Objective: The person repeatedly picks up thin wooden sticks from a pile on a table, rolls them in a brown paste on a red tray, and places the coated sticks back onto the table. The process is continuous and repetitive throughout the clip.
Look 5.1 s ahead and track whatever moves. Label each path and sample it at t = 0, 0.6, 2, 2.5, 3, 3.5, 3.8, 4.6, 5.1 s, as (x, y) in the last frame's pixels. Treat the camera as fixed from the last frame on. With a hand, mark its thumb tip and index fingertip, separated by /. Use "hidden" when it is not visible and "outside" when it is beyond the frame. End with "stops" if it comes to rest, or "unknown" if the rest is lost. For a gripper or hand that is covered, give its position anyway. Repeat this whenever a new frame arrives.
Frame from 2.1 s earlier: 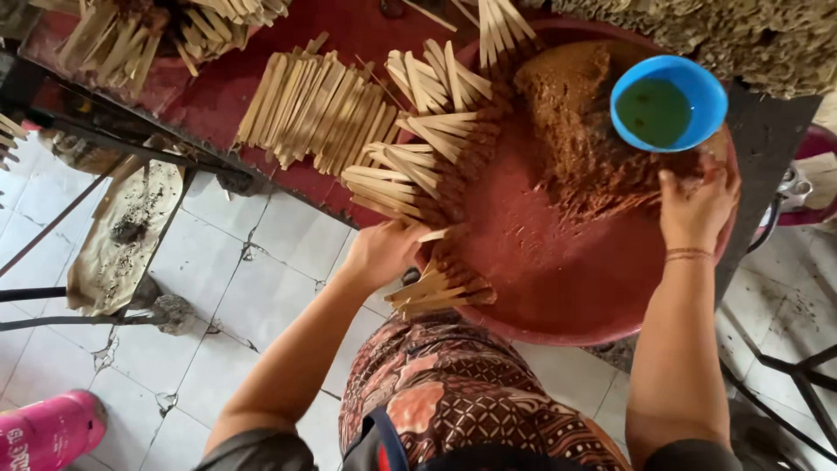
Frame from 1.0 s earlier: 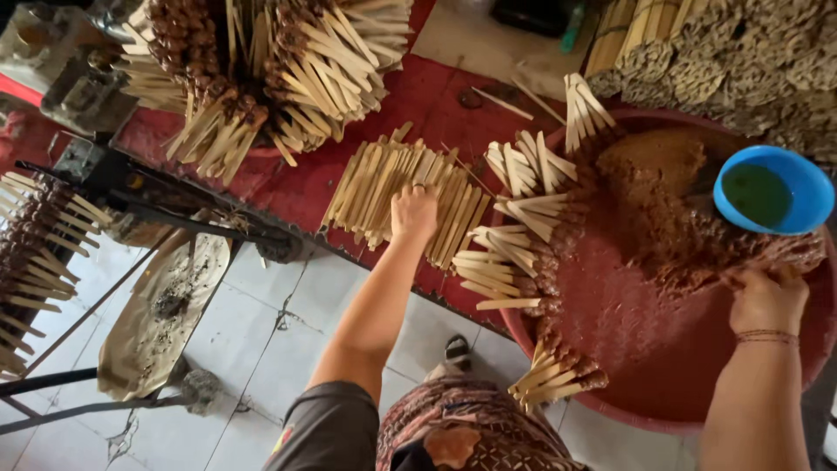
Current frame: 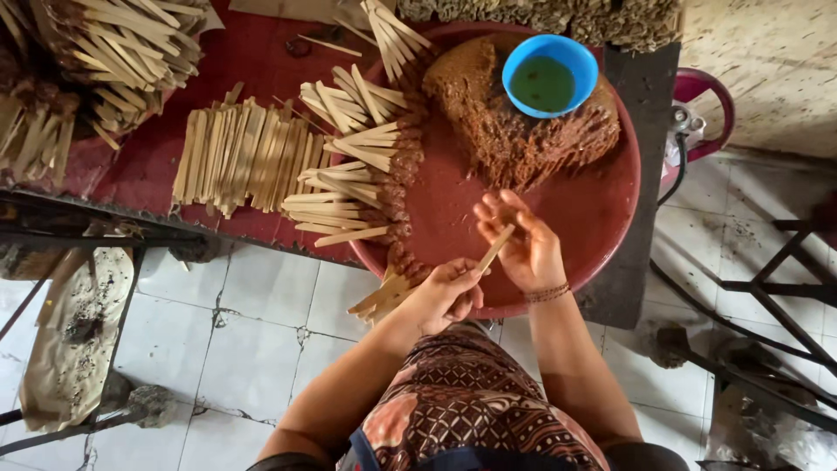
flat wooden stick: (492, 253) (512, 244) (526, 233) (500, 218) (379, 226) (370, 232) (362, 232) stops
left hand: (478, 270)/(484, 272) (496, 264)/(497, 261) (506, 253)/(503, 263) (479, 238)/(476, 229) (360, 244)/(368, 232) (349, 237)/(351, 230) (276, 159)/(283, 153) (295, 164)/(293, 159) (269, 154)/(267, 152)
right hand: (517, 210)/(504, 198) (587, 205)/(530, 188) (578, 183)/(547, 191) (571, 176)/(552, 177) (571, 188)/(566, 194) (570, 194)/(580, 190) (599, 145)/(601, 116) (519, 222)/(521, 225) (513, 232)/(509, 230)

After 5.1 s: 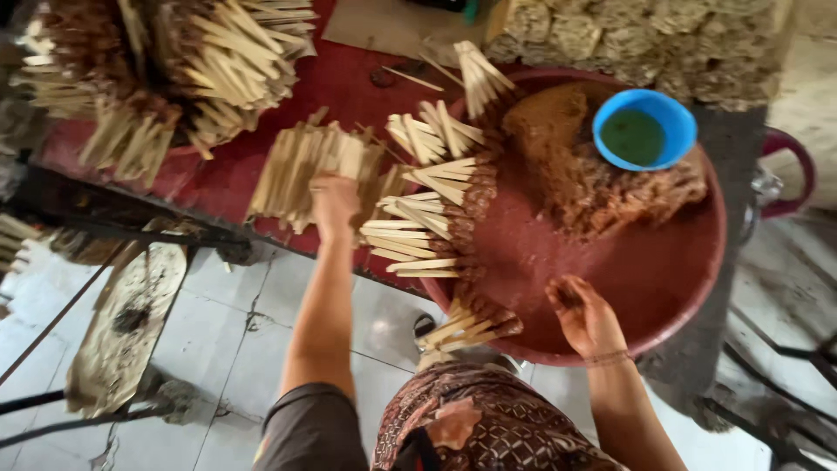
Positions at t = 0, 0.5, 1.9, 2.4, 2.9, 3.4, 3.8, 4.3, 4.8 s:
flat wooden stick: (348, 164) (579, 296) (601, 291) (609, 302) (596, 280) (461, 252) (457, 291) (436, 283) (436, 283)
left hand: (342, 184)/(340, 182) (548, 316)/(550, 319) (581, 306)/(572, 314) (583, 311)/(583, 317) (572, 289)/(575, 288) (435, 269)/(444, 250) (438, 294)/(444, 294) (346, 192)/(350, 187) (381, 204)/(374, 217)
right hand: (574, 283)/(570, 280) (621, 262)/(596, 240) (655, 253)/(618, 246) (660, 245)/(629, 249) (654, 237)/(625, 241) (593, 230)/(596, 225) (594, 244)/(602, 237) (603, 255)/(608, 250) (653, 231)/(652, 233)

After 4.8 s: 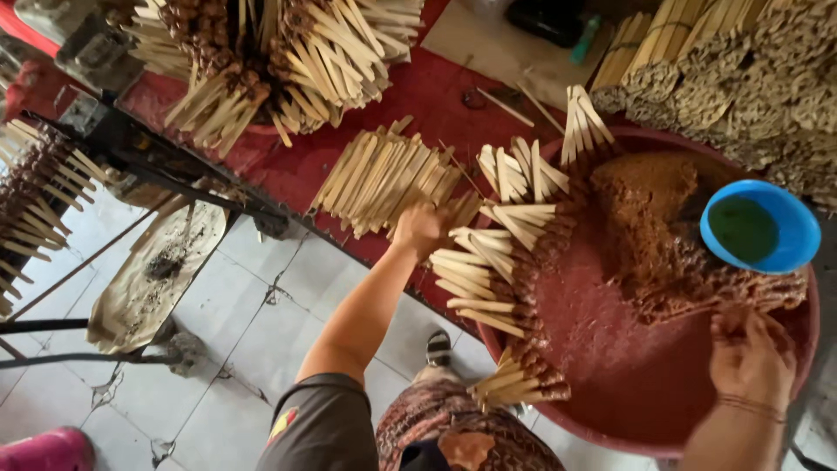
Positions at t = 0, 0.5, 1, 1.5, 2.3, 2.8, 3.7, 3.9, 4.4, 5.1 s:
flat wooden stick: hidden (481, 212) (622, 380) (638, 366) (667, 370) (659, 369) (520, 340) (509, 343) (501, 331) (501, 331)
left hand: (453, 223)/(441, 234) (475, 229)/(477, 226) (604, 408)/(605, 387) (620, 384)/(623, 381) (640, 386)/(630, 379) (646, 372)/(635, 388) (489, 336)/(512, 339) (493, 338)/(483, 344) (424, 222)/(427, 211) (430, 221)/(454, 209)
right hand: (738, 324)/(737, 327) (645, 330)/(639, 330) (663, 348)/(654, 323) (685, 355)/(682, 326) (762, 338)/(727, 347) (767, 346)/(725, 345) (706, 313)/(713, 309) (675, 330)/(672, 325) (718, 323)/(728, 325) (730, 307)/(750, 293)

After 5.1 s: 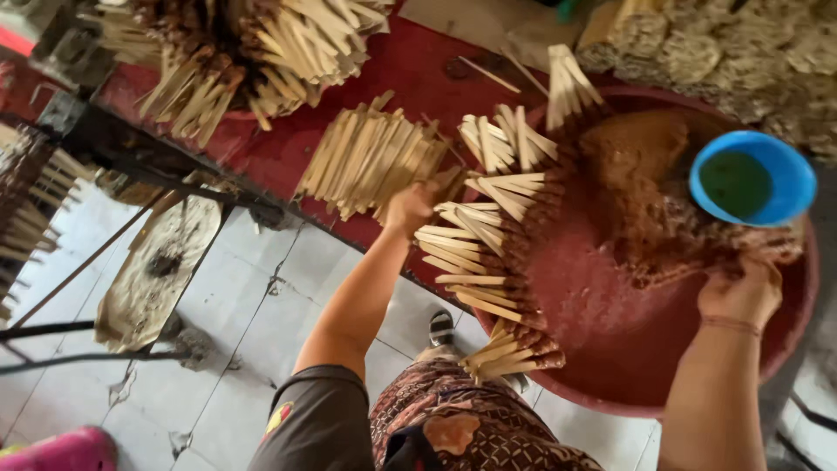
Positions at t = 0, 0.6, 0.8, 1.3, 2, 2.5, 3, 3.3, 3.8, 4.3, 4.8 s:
flat wooden stick: hidden (404, 206) (493, 251) (642, 325) (650, 354) (654, 327) (677, 338) (648, 307) (526, 307) (502, 313) (501, 313)
left hand: (420, 204)/(443, 190) (404, 248)/(412, 238) (478, 296)/(484, 285) (630, 346)/(617, 351) (625, 368)/(628, 374) (621, 340)/(619, 336) (650, 354)/(645, 362) (617, 325)/(631, 314) (499, 310)/(531, 303) (494, 315)/(489, 304) (487, 322)/(486, 304)
right hand: (725, 269)/(745, 253) (736, 245)/(724, 231) (777, 243)/(771, 205) (670, 305)/(659, 293) (722, 304)/(683, 311) (766, 320)/(685, 282) (761, 293)/(731, 306) (738, 275)/(718, 275) (758, 240)/(768, 235) (784, 278)/(772, 283) (733, 284)/(750, 288)

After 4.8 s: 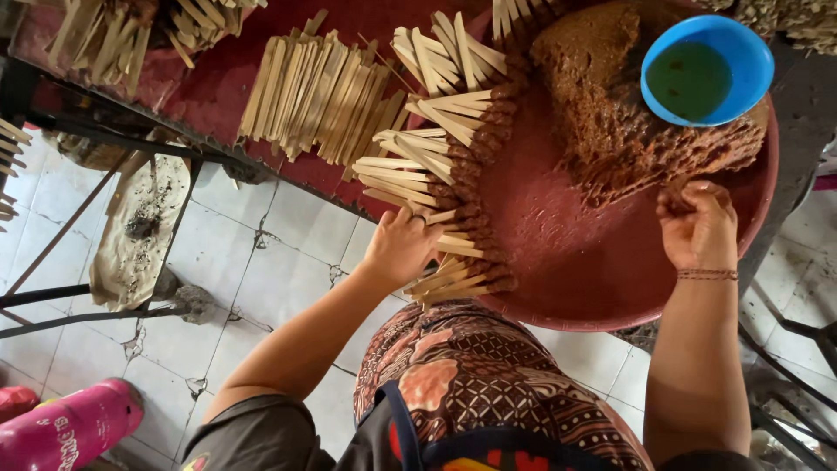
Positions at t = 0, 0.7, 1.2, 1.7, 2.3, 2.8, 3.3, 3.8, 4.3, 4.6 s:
flat wooden stick: hidden hidden hidden hidden (542, 226) (593, 246) (604, 242) (620, 243) (627, 252) (631, 218)
left hand: (437, 251)/(437, 233) (405, 268)/(431, 250) (342, 127)/(352, 128) (364, 121)/(364, 117) (519, 253)/(518, 252) (573, 264)/(570, 271) (568, 256)/(563, 254) (593, 258)/(578, 261) (598, 263)/(595, 264) (588, 238)/(595, 226)
right hand: (685, 193)/(700, 194) (725, 161)/(752, 147) (713, 147)/(728, 141) (625, 243)/(620, 244) (596, 229)/(592, 220) (629, 222)/(633, 197) (717, 232)/(647, 195) (715, 209)/(668, 212) (725, 207)/(688, 205) (745, 170)/(689, 180)

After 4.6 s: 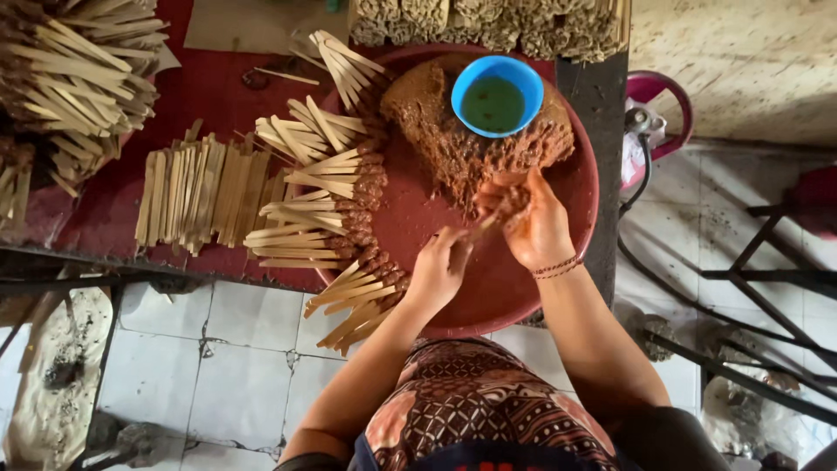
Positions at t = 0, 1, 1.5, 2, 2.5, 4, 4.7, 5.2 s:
flat wooden stick: (488, 222) (396, 299) (394, 302) hidden hidden hidden hidden hidden
flat wooden stick: hidden hidden hidden hidden hidden (461, 258) (476, 235) (481, 247)
left hand: (468, 249)/(470, 238) (383, 329)/(380, 309) (366, 318)/(398, 301) (219, 239)/(222, 225) (238, 209)/(240, 196) (445, 278)/(454, 276) (461, 258)/(456, 260) (465, 255)/(469, 274)
right hand: (543, 162)/(510, 181) (552, 149)/(553, 147) (527, 163)/(531, 162) (545, 156)/(550, 134) (569, 146)/(562, 153) (501, 210)/(475, 205) (546, 204)/(482, 192) (527, 177)/(507, 197)

